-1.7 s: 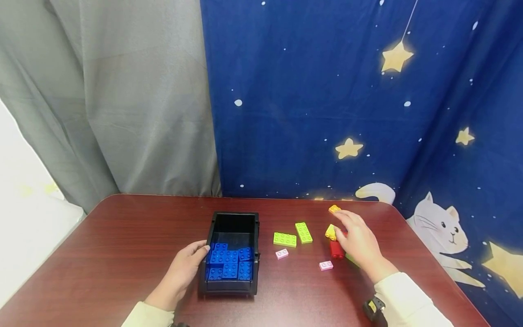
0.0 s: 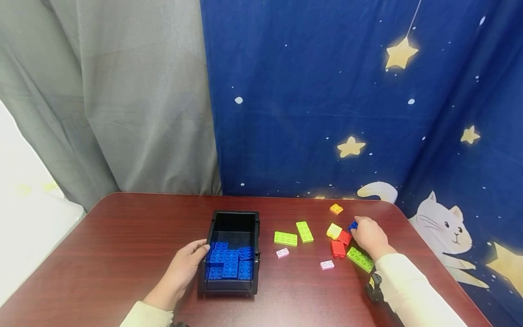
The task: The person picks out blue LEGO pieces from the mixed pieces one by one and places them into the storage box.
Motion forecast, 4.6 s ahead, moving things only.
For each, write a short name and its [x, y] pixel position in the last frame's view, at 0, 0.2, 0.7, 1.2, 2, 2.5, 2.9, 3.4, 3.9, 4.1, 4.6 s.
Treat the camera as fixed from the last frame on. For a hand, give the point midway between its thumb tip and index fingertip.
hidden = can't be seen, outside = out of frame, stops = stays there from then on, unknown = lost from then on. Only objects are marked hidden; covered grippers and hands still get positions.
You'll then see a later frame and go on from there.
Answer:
small blue square LEGO brick: [355, 226] [354, 226] [354, 226] [353, 226] [353, 227] [354, 224] [351, 220] [342, 216] [332, 214] [324, 213] [309, 214]
right hand: [351, 226] [351, 226] [352, 228] [352, 228] [351, 230] [351, 226] [347, 222] [338, 217] [328, 216] [321, 216] [305, 217]

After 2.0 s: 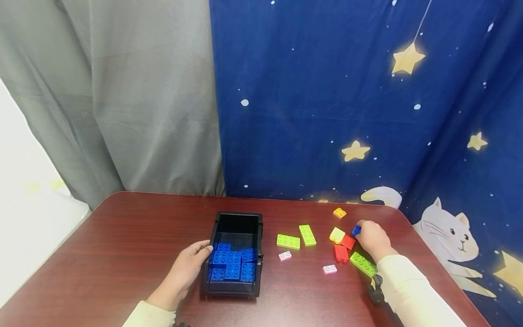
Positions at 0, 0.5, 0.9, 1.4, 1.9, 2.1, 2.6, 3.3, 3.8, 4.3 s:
small blue square LEGO brick: [357, 231] [358, 229] [355, 224] [347, 219] [336, 217] [329, 216] [314, 217] [287, 222] [266, 226] [246, 231]
right hand: [354, 234] [355, 230] [351, 226] [341, 221] [331, 220] [324, 219] [308, 220] [281, 225] [261, 228] [240, 233]

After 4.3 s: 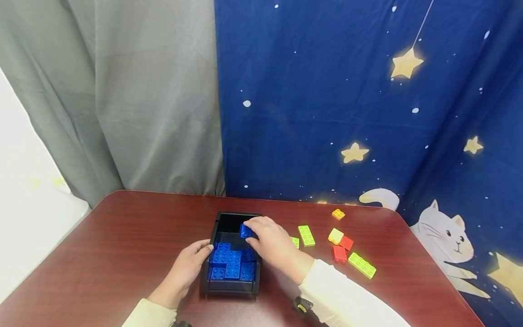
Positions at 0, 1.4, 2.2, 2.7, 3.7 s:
small blue square LEGO brick: [247, 231] [234, 241] [232, 241] [232, 243] [231, 245]
right hand: [240, 232] [229, 243] stops

